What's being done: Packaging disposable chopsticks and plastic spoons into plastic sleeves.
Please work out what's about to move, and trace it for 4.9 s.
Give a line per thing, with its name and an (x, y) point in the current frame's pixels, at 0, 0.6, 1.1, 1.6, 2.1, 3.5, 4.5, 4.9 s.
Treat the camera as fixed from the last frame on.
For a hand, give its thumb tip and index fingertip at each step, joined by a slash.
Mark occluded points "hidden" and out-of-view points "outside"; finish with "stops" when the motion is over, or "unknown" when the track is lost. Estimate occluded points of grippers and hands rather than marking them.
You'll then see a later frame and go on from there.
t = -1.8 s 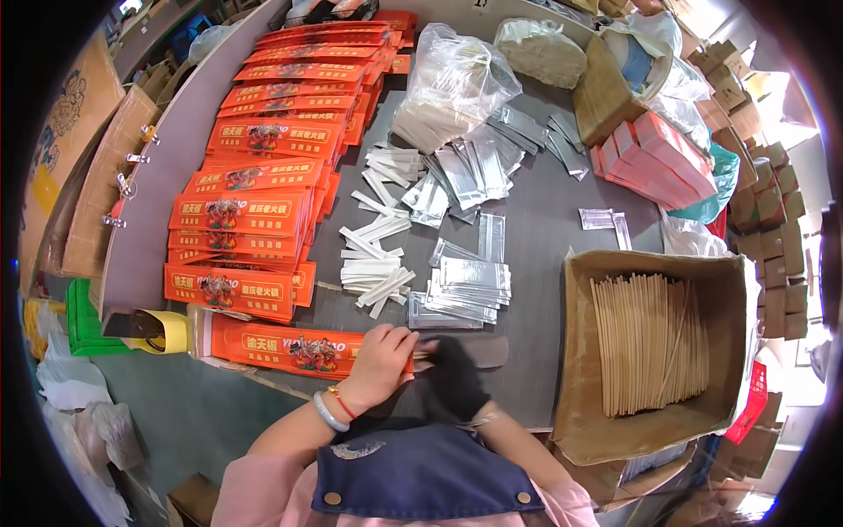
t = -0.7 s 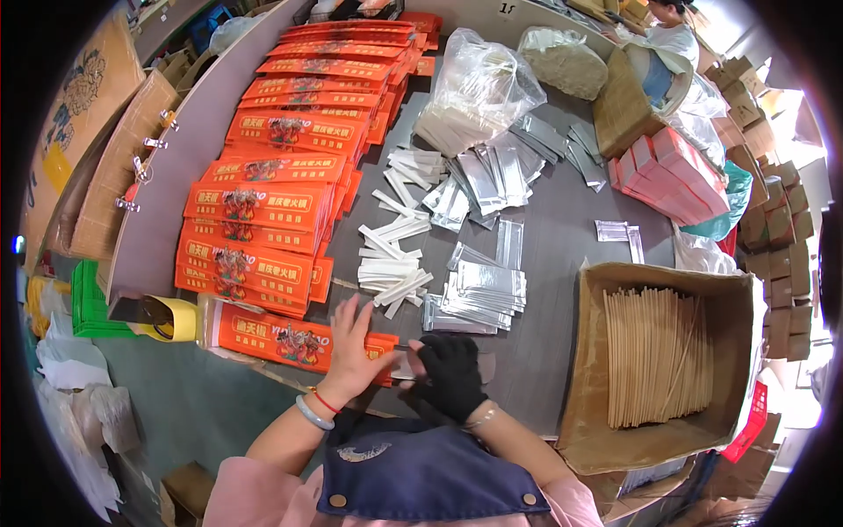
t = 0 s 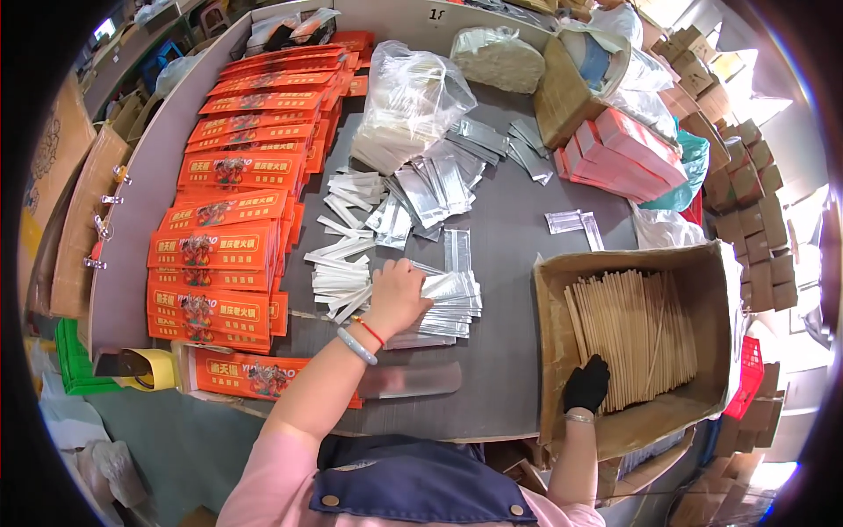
flat metal guide strip: (411, 381) (411, 381) (411, 381) (436, 344) (408, 386) (421, 380) (434, 372) (420, 359)
red printed sleeve: (274, 378) (279, 377) (293, 380) (211, 283) (201, 290) stops
red printed sleeve: hidden hidden hidden (280, 381) (280, 381) (280, 379) (289, 380) (205, 251)
pair of wooden chopsticks: hidden (439, 371) (407, 369) hidden hidden hidden hidden hidden
silver plastic packet: (445, 285) (412, 380) hidden hidden hidden hidden hidden hidden
left hand: (427, 301)/(419, 288) (378, 394)/(373, 359) (387, 386)/(391, 353) (299, 315)/(300, 303) (364, 382)/(326, 336) (388, 391)/(384, 363) (381, 393)/(398, 366) (294, 306)/(289, 289)
right hand: (579, 369)/(590, 365) (479, 382)/(471, 367) (411, 387)/(411, 362) (450, 384)/(472, 349) (416, 407)/(420, 369) (491, 375)/(486, 363) (393, 397)/(406, 366) (446, 385)/(466, 348)

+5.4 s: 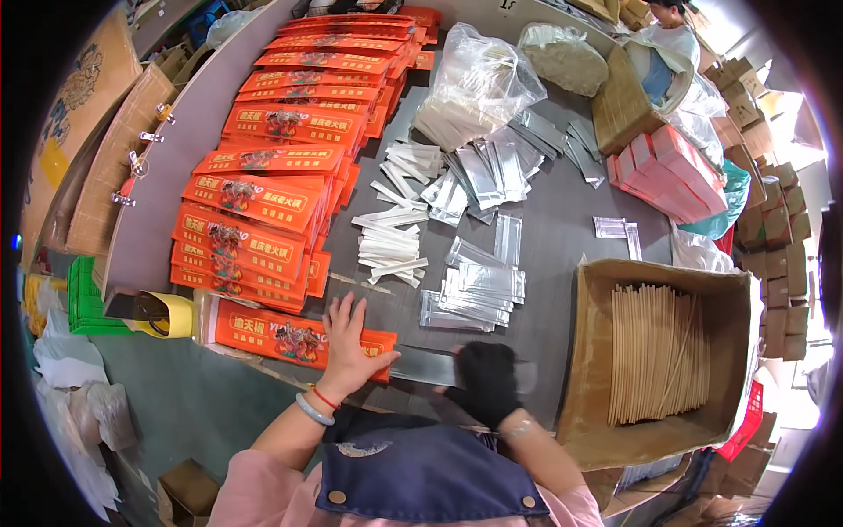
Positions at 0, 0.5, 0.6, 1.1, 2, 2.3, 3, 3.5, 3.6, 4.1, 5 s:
flat metal guide strip: (441, 368) (458, 357) (458, 357) (458, 357) (458, 357) (458, 357) (472, 345) (439, 370) (457, 365) (482, 355) (482, 355)
red printed sleeve: (303, 341) (303, 341) (303, 341) (303, 341) (320, 348) (322, 346) (249, 206) stops
pair of wooden chopsticks: hidden hidden hidden (642, 370) (456, 362) (434, 366) hidden hidden hidden hidden hidden
silver plastic packet: hidden (491, 283) (491, 283) (491, 279) (452, 357) hidden hidden hidden hidden hidden hidden
small white paper packet: hidden hidden (431, 278) (486, 281) (438, 352) hidden hidden hidden hidden hidden hidden
left hand: (393, 355)/(362, 303) (395, 276)/(391, 271) (423, 282)/(418, 278) (471, 288)/(470, 270) (411, 382)/(420, 338) (416, 376)/(426, 334) (339, 291)/(334, 257) (398, 355)/(365, 304) (395, 348)/(370, 299) (383, 267)/(380, 265) (470, 295)/(466, 279)
right hand: (435, 391)/(450, 353) (603, 365)/(617, 361) (607, 373)/(618, 371) (628, 370)/(627, 363) (485, 366)/(488, 354) (469, 365)/(480, 354) (477, 375)/(499, 342) (425, 386)/(435, 347) (414, 380)/(424, 338) (609, 366)/(618, 364) (599, 351)/(599, 345)

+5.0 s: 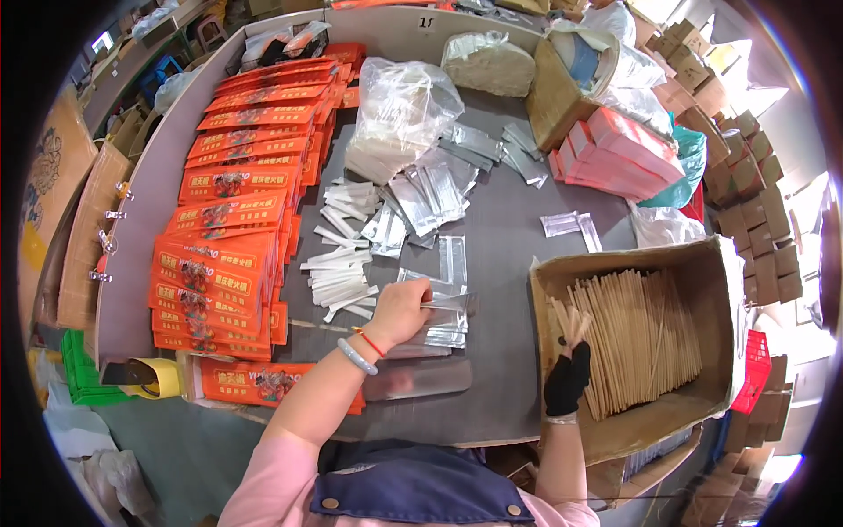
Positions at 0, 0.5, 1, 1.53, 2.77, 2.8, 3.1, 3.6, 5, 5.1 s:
flat metal guide strip: (419, 379) (419, 379) (419, 379) (427, 362) (416, 389) (416, 389) (416, 389) (416, 389) (434, 347) (423, 361)
red printed sleeve: (279, 385) (280, 385) (299, 387) (214, 243) (214, 243) (214, 243) (214, 243) (214, 243) hidden hidden
red printed sleeve: hidden hidden hidden (279, 384) (279, 384) (279, 384) (279, 384) (279, 384) (218, 266) (207, 274)
pair of wooden chopsticks: (573, 332) (431, 381) hidden hidden hidden hidden hidden hidden hidden hidden
silver plastic packet: (445, 304) (412, 382) hidden hidden hidden hidden hidden hidden hidden hidden
silver plastic packet: hidden hidden hidden hidden (435, 310) (435, 310) (435, 308) (431, 361) hidden hidden
small white paper packet: (443, 306) (397, 379) hidden hidden hidden hidden hidden hidden hidden hidden
left hand: (429, 317)/(422, 303) (376, 404)/(372, 365) (394, 401)/(399, 358) (325, 334)/(307, 300) (351, 297)/(349, 293) (353, 297)/(351, 294) (422, 318)/(418, 305) (417, 364)/(407, 352) (302, 312)/(299, 298) (338, 350)/(322, 319)
right hand: (570, 349)/(570, 342) (463, 385)/(455, 373) (400, 400)/(408, 371) (451, 386)/(469, 353) (577, 372)/(591, 368) (576, 372)/(589, 369) (575, 371)/(585, 368) (562, 358)/(563, 353) (454, 381)/(475, 346) (447, 388)/(467, 353)

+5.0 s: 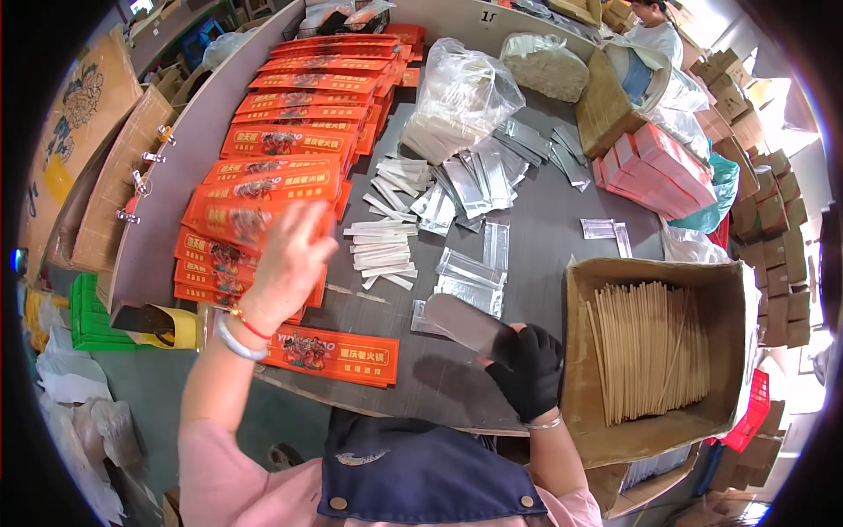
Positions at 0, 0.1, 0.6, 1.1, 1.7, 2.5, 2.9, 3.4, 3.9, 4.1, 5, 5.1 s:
flat metal guide strip: (472, 327) (458, 340) (426, 374) (448, 364) (448, 364) (448, 364) (448, 364) (448, 364) (422, 369) (450, 341) stops
red printed sleeve: (314, 352) (314, 352) (314, 352) (314, 352) (314, 352) (307, 351) (315, 358) (326, 355) (279, 345) (221, 254) (265, 199) (252, 215)
pile of red sleeves: (283, 165) (283, 165) (283, 165) (283, 165) (283, 165) (283, 165) (283, 165) (283, 165) (283, 165) (283, 165) (297, 114) (288, 123)
pair of wooden chopsticks: hidden hidden hidden (593, 338) (591, 339) (572, 338) (456, 367) (450, 366) hidden hidden hidden hidden
silver plastic packet: hidden hidden hidden (468, 267) (471, 274) (428, 367) (428, 373) hidden hidden hidden hidden hidden
small white paper packet: hidden hidden hidden hidden (469, 267) (423, 364) hidden hidden hidden hidden hidden hidden
left hand: (339, 278)/(338, 262) (368, 322)/(356, 289) (395, 366)/(366, 318) (377, 269)/(374, 267) (450, 277)/(457, 259) (386, 387)/(388, 348) (407, 389)/(411, 349) (410, 380)/(417, 338) (378, 363)/(384, 358) (283, 308)/(272, 248) (305, 196)/(290, 144) (298, 219)/(291, 178)
right hand: (480, 366)/(506, 332) (472, 373)/(497, 339) (425, 394)/(439, 357) (588, 364)/(601, 359) (596, 373)/(602, 371) (576, 367)/(580, 362) (445, 375)/(440, 362) (469, 363)/(480, 353) (445, 385)/(460, 351) (467, 374)/(490, 343) stops

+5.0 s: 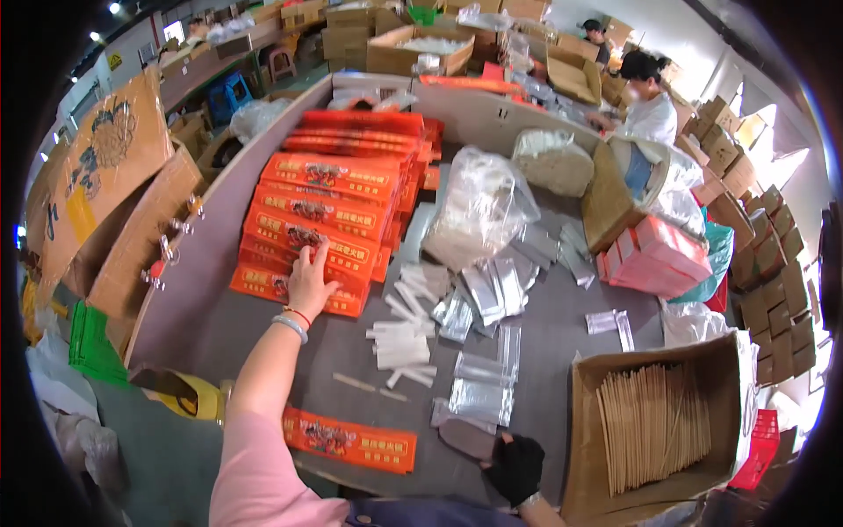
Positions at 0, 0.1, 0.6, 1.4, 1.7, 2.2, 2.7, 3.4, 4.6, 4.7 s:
flat metal guide strip: (470, 440) (472, 435) (462, 450) (452, 457) stops
red printed sleeve: (296, 287) (284, 302) hidden hidden hidden hidden hidden hidden hidden hidden
red printed sleeve: hidden hidden (323, 434) (319, 433) (319, 433) (319, 433) (321, 434) (341, 435) (275, 345) (275, 345)
pile of red sleeves: (329, 204) (322, 215) (313, 234) stops
pair of wooden chopsticks: hidden hidden hidden hidden hidden (649, 416) (496, 432) (448, 451) hidden hidden
silver plastic packet: hidden hidden hidden hidden (487, 366) (478, 364) (449, 458) hidden hidden hidden
small white paper packet: hidden hidden hidden hidden (433, 376) (479, 362) (442, 454) hidden hidden hidden
left hand: (333, 287)/(322, 235) (328, 310)/(324, 272) (409, 455)/(392, 419) (400, 382)/(393, 367) (416, 379)/(413, 378) (467, 372)/(466, 357) (429, 463)/(429, 443) (428, 467)/(437, 431) (412, 457)/(389, 412) (409, 451)/(392, 408)
right hand: (483, 465)/(503, 437) (486, 462)/(503, 432) (480, 473)/(494, 441) (547, 441)/(566, 425) (606, 448)/(614, 446) (627, 444)/(626, 442) (535, 450)/(534, 436) (452, 463)/(455, 446) (465, 483)/(481, 451) (426, 477)/(442, 444)

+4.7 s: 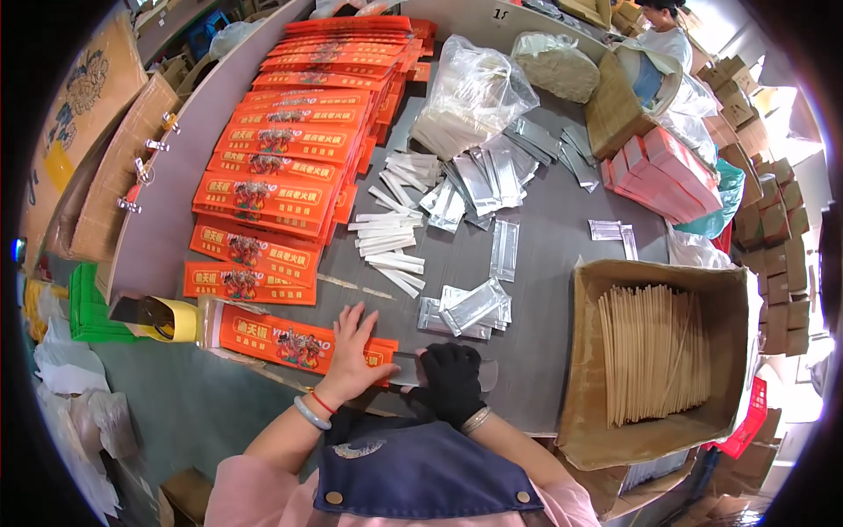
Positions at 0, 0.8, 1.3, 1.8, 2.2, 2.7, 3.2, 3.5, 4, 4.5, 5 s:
flat metal guide strip: (445, 372) (452, 370) (452, 370) (452, 370) (452, 370) (446, 367) (454, 363) (428, 370) (439, 367) stops
red printed sleeve: (307, 347) (307, 347) (307, 347) (311, 348) (314, 354) (304, 346) (255, 219) stops
pair of wooden chopsticks: hidden (599, 337) (597, 337) (481, 363) (453, 361) hidden hidden hidden hidden hidden hidden
silver plastic packet: (473, 306) (473, 306) (475, 301) (440, 370) (425, 364) hidden hidden hidden hidden hidden hidden
small white paper packet: hidden hidden (465, 308) (424, 366) hidden hidden hidden hidden hidden hidden hidden
left hand: (395, 362)/(375, 313) (382, 270)/(380, 268) (463, 312)/(456, 302) (412, 380)/(413, 347) (408, 386)/(413, 344) (400, 371)/(409, 363) (397, 363)/(364, 314) (396, 363)/(365, 310) (375, 271)/(374, 266) (370, 283)/(370, 268) (387, 282)/(385, 272)
right hand: (413, 392)/(430, 354) (600, 371)/(608, 367) (598, 371)/(605, 370) (514, 378)/(511, 361) (483, 372)/(486, 360) (455, 388)/(469, 351) (475, 390)/(496, 356) (420, 393)/(436, 356) (606, 367)/(618, 362) (602, 373)/(609, 368) (597, 373)/(604, 370)

